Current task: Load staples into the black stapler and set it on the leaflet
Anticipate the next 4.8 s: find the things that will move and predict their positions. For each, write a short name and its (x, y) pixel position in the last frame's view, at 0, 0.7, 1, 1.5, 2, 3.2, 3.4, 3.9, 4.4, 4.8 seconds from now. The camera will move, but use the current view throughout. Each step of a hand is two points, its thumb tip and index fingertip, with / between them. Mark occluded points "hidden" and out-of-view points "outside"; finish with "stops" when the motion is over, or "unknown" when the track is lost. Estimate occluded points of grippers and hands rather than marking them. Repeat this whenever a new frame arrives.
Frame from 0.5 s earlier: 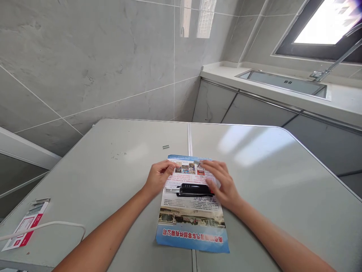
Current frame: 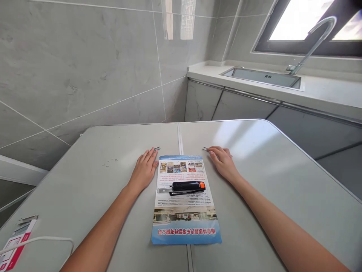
small strip of staples: (157, 148) (154, 159) (151, 158) (151, 158) (162, 168) hidden hidden hidden hidden hidden
left hand: (156, 160)/(158, 151) (153, 160)/(154, 160) (151, 161)/(153, 158) (151, 160)/(154, 158) (161, 171)/(166, 171) (169, 181)/(177, 179) (170, 181)/(177, 178) (171, 183)/(176, 182) stops
right hand: (209, 150)/(205, 151) (210, 155)/(204, 155) (193, 199)/(183, 176) (187, 198)/(180, 176) (188, 190)/(183, 180) (191, 189)/(185, 178) (191, 188)/(185, 178) (191, 189)/(186, 179) (192, 191)/(186, 181) (192, 188)/(189, 177)

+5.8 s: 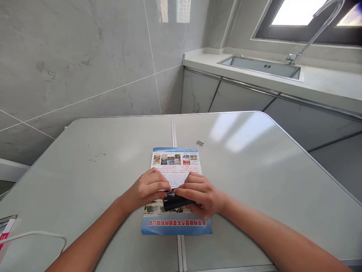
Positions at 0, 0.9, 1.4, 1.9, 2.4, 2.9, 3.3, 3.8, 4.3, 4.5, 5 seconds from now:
black stapler with orange button: (180, 199) (213, 161) (208, 159) (202, 159) (201, 160) (199, 161) (209, 152) (179, 188) (208, 193) (213, 196) (223, 194)
blue and white printed leaflet: (176, 188) (178, 187) (178, 189) (178, 190) (180, 190) (179, 190) (178, 190) (177, 194) (205, 198) (207, 201) (215, 196)
left hand: (167, 192)/(171, 190) (174, 186)/(176, 168) (174, 187)/(177, 170) (176, 190)/(178, 170) (176, 190)/(178, 170) (175, 189)/(177, 171) (174, 188)/(177, 171) (158, 163)/(161, 156) (160, 164)/(162, 162) stops
right hand: (186, 203)/(174, 196) (210, 166)/(204, 158) (202, 165)/(195, 155) (197, 163)/(190, 156) (196, 163)/(189, 157) (197, 164)/(188, 161) (210, 154)/(207, 151) (182, 192)/(180, 188) (213, 212)/(211, 198) (218, 219)/(215, 199) (232, 211)/(230, 190)

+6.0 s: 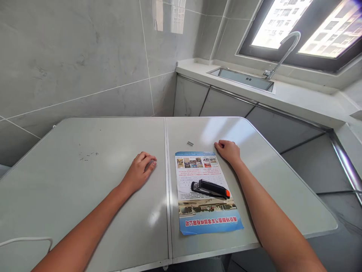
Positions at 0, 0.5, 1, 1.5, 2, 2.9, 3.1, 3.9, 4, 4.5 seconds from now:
black stapler with orange button: (211, 190) (211, 190) (205, 188) (161, 203) (112, 212) (93, 216) stops
blue and white printed leaflet: (204, 190) (204, 190) (198, 193) (154, 200) (116, 206) (121, 209) stops
left hand: (155, 162)/(157, 161) (166, 157)/(165, 156) (169, 157)/(171, 160) (129, 159)/(134, 163) (104, 163)/(112, 162) (109, 165)/(116, 162) (110, 164)/(116, 162) (111, 168)/(118, 165) (115, 170)/(119, 166) (120, 173)/(122, 166)
right hand: (217, 144)/(223, 150) (224, 174)/(221, 169) (216, 192)/(210, 183) (174, 211)/(167, 197) (136, 215)/(130, 199) (157, 162)/(152, 159) (159, 162)/(154, 158) (187, 147)/(185, 144) (188, 146)/(186, 145) (150, 145)/(147, 144)

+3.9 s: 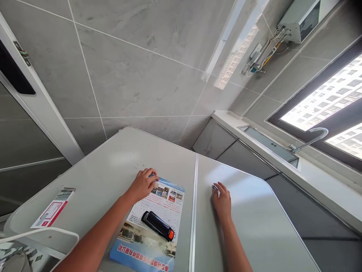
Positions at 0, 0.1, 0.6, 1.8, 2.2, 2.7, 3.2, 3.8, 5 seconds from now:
blue and white printed leaflet: (155, 224) (155, 224) (155, 224) (155, 224) (155, 224) (156, 221) (153, 217) (154, 218) (162, 219)
small strip of staples: (214, 187) hidden hidden (168, 170) stops
left hand: (153, 182)/(158, 182) (156, 185)/(159, 183) (158, 190)/(161, 184) (158, 186)/(162, 179) (155, 181)/(160, 180) (151, 179)/(155, 181) (151, 177)/(152, 179) (152, 175)/(152, 179) (156, 176)/(155, 179)
right hand: (215, 190)/(212, 185) (215, 190)/(212, 187) (186, 175)/(183, 172) (254, 239)/(255, 250) (233, 239)/(233, 251) (175, 256)/(175, 245) (176, 240)/(177, 225) (175, 230)/(174, 224) (180, 259)/(171, 251)

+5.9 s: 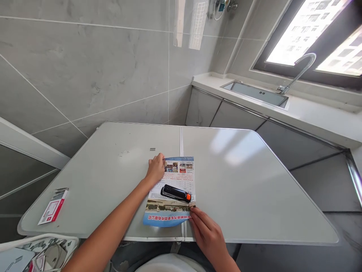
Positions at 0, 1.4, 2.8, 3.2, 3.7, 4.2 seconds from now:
black stapler with orange button: (176, 193) (188, 194) (185, 187) stops
blue and white printed leaflet: (173, 191) (184, 198) stops
left hand: (163, 160)/(165, 162) (171, 195)/(175, 188) (169, 191)/(173, 182) (168, 191)/(173, 182) (169, 194)/(173, 187) (169, 193)/(171, 185)
right hand: (194, 221)/(187, 213) (193, 197)/(191, 191) (198, 184)/(202, 194) (191, 183)/(202, 190) (191, 184)/(203, 189) (189, 191)/(192, 181)

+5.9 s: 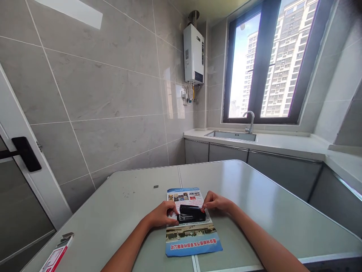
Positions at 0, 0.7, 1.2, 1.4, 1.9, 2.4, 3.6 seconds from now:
black stapler with orange button: (192, 214) (192, 214) (191, 214) (193, 204) (189, 202) (186, 204) (192, 215)
left hand: (177, 226)/(177, 217) (178, 226)/(176, 217) (179, 228)/(177, 216) (180, 222)/(180, 201) (177, 209)/(182, 204) (177, 208)/(181, 203) (174, 197)/(177, 204)
right hand: (204, 206)/(203, 210) (205, 208)/(205, 212) (191, 221)/(190, 213) (192, 209)/(194, 205) (196, 206)/(186, 202) (196, 208)/(185, 208) (191, 219)/(189, 214)

